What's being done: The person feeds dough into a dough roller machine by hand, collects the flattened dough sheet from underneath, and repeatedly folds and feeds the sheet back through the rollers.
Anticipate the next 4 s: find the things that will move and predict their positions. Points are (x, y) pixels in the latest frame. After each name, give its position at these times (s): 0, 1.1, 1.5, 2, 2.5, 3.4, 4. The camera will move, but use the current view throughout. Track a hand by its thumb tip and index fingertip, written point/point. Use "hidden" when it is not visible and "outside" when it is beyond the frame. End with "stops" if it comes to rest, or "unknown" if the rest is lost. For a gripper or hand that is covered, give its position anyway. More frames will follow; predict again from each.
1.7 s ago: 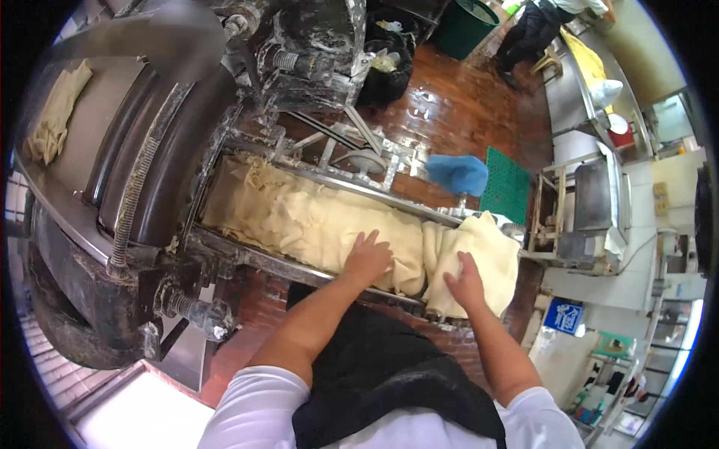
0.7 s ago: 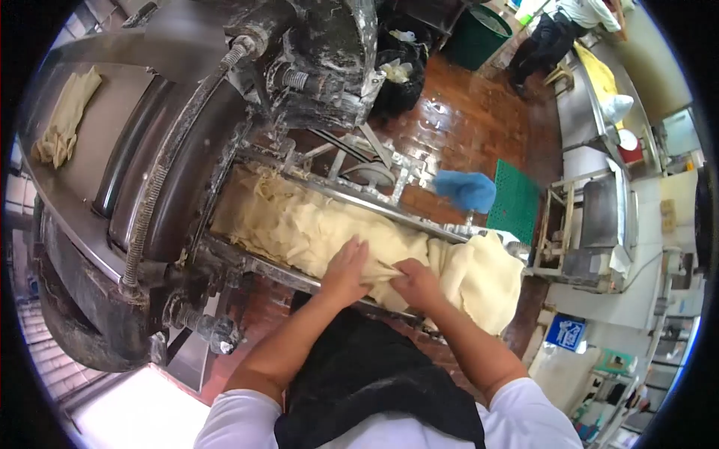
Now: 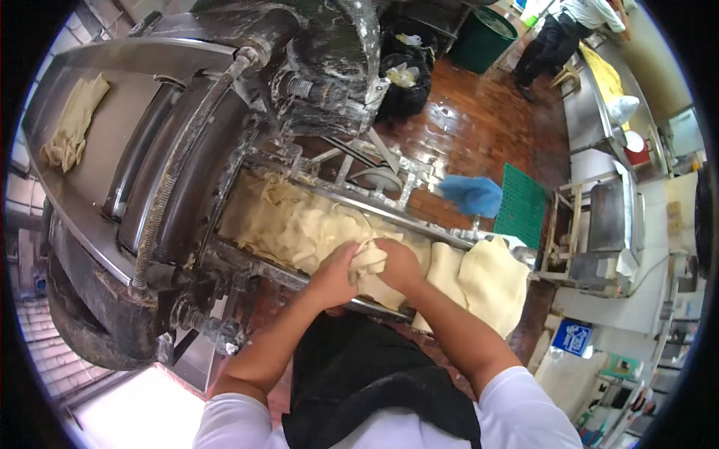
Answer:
pale dough piece: (371, 264) (506, 324) (544, 277) (515, 54) (49, 114) (77, 121) (89, 123)
crumpled dough scraps: (74, 123) (74, 123) (74, 123) (74, 123) (74, 123) (66, 118) (86, 104)
left hand: (359, 275)/(359, 246) (388, 267)/(386, 255) (360, 266)/(341, 258) (116, 446)/(117, 389) unknown
right hand: (367, 268)/(372, 244) (518, 326)/(515, 307) (593, 276)/(581, 248) (601, 23)/outside (42, 137)/(52, 98) (96, 105)/(95, 102) (82, 154)/(81, 127)

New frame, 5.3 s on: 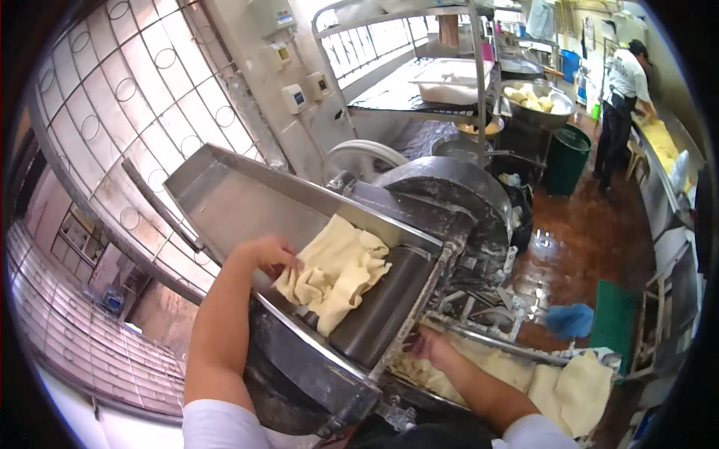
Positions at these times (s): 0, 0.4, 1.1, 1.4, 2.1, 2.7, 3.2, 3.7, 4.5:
pale dough piece: (337, 273) (341, 278) (330, 285) (419, 338) (461, 361) (476, 358) (512, 370) (509, 375) (305, 248)
left hand: (302, 262)/(296, 256) (311, 277)/(309, 272) (193, 312)/(195, 294) (271, 411)/(272, 408) (430, 340)/(441, 341) (484, 343)/(495, 338) (500, 349)/(512, 338) (533, 384)/(556, 367) (292, 225)/(297, 215)
right hand: (415, 324)/(405, 328) (384, 299)/(371, 300) (410, 314)/(402, 317) (441, 332)/(436, 331) (517, 373)/(513, 367) (523, 364)/(510, 366) (560, 367)/(538, 365) (638, 333)/(629, 335) (553, 321)/(542, 325)

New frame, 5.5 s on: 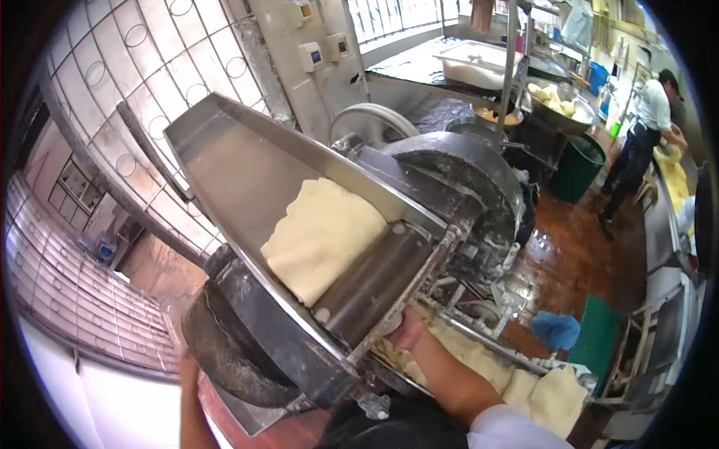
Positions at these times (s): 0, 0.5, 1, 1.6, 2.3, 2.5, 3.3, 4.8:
pale dough piece: (322, 238) (417, 329) (444, 346) (451, 354) (459, 371) stops
long dough sheet: (557, 401) (557, 401) (557, 401) (557, 401) (558, 403) (561, 404) (550, 415) (450, 397)
left hand: (198, 350)/(194, 343) (372, 404)/(368, 394) (401, 346)/(407, 334) (429, 322)/(426, 319) (443, 382)/(444, 369) (429, 390)/(424, 371) (472, 370)/(473, 361) outside
right hand: (397, 297)/(380, 298) (440, 335)/(437, 326) (490, 365)/(487, 359) (501, 378)/(500, 376) (562, 413)/(568, 416) (556, 412)/(559, 411) (540, 400)/(553, 391) unknown

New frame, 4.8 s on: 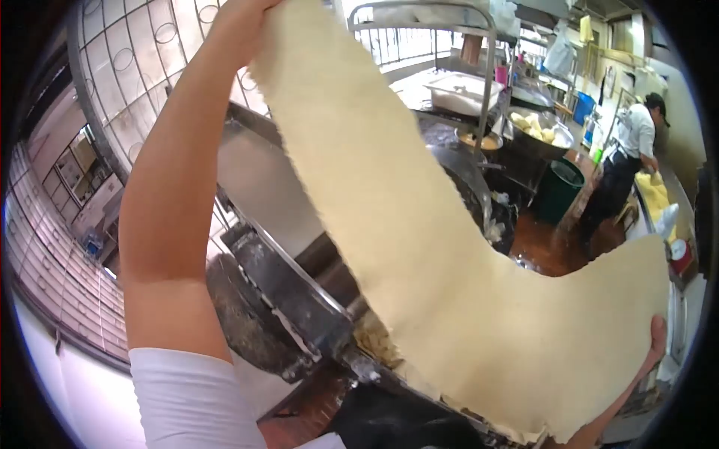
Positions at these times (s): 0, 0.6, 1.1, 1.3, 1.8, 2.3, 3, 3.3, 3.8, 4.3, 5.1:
pale dough piece: (441, 364) (441, 364) (441, 364) (441, 364) (441, 364) (441, 364) (441, 364) (441, 364) (441, 364) (446, 367) (475, 357)
long dough sheet: (433, 281) (351, 232) (362, 258) (368, 259) (348, 265) (318, 257) (332, 266) (333, 264) (314, 264) (343, 251) (343, 251)
left hand: outside (221, 66)/(228, 63) (227, 153)/(227, 149) (236, 158)/(236, 156) (243, 131)/(240, 122) (272, 165)/(267, 158) (274, 170)/(262, 163) (268, 170)/(270, 157) (253, 143)/(253, 139) (329, 396)/(364, 359) (432, 357)/(449, 360)
right hand: (649, 319)/(632, 281) (546, 275)/(526, 254) (510, 317)/(497, 300) (511, 314)/(499, 297) (485, 329)/(484, 323) (483, 350)/(485, 348) (469, 361)/(469, 361) (468, 360)/(470, 360) (479, 381)/(484, 383) (451, 373)/(454, 381) (495, 368)/(486, 352)

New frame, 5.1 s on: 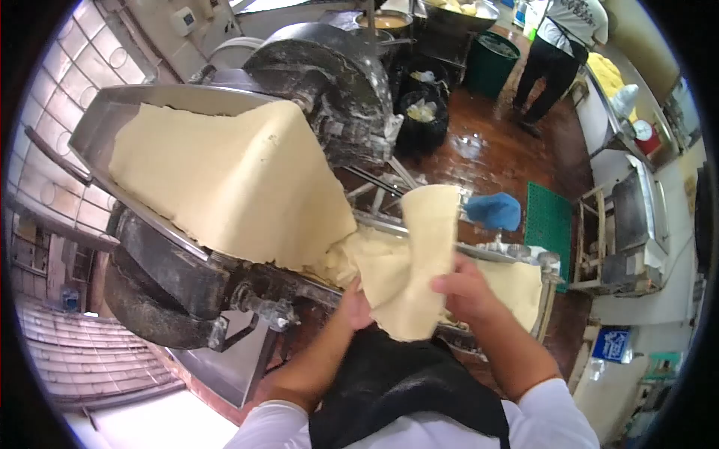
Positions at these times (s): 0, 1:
pale dough piece: (413, 264) (557, 278)
left hand: (369, 271)/(392, 268) (418, 287)/(421, 255)
right hand: (433, 283)/(418, 261) (658, 252)/(635, 199)

